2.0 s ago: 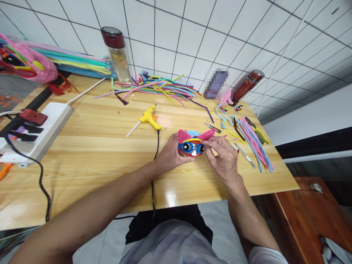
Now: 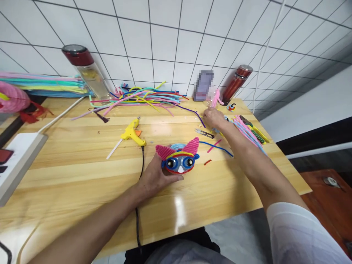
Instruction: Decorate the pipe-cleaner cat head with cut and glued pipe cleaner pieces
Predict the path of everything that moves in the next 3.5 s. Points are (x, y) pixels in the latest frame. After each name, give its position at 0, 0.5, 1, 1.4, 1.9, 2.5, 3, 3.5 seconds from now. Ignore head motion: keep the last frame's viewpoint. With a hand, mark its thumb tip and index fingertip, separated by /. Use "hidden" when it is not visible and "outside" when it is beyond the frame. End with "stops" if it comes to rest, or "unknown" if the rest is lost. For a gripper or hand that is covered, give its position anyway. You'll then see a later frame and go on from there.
pipe-cleaner cat head with pink ears: (179, 159) (179, 158) (180, 159) (181, 159) (181, 159) (180, 159) (187, 150) (187, 150)
short yellow pipe cleaner piece: hidden (215, 132) (188, 160) (183, 160) (184, 159) (187, 163) (201, 193) (206, 203)
left hand: (183, 175)/(173, 148) (182, 175)/(173, 150) (182, 176)/(174, 150) (183, 176)/(174, 150) (182, 177)/(173, 150) (184, 178)/(174, 148) (191, 193)/(196, 182) (195, 199)/(196, 204)
right hand: (205, 116)/(203, 116) (218, 131)/(216, 130) (198, 159)/(192, 157) (194, 159)/(187, 161) (196, 159)/(188, 161) (198, 163)/(192, 165) (213, 194)/(207, 194) (216, 208)/(217, 204)

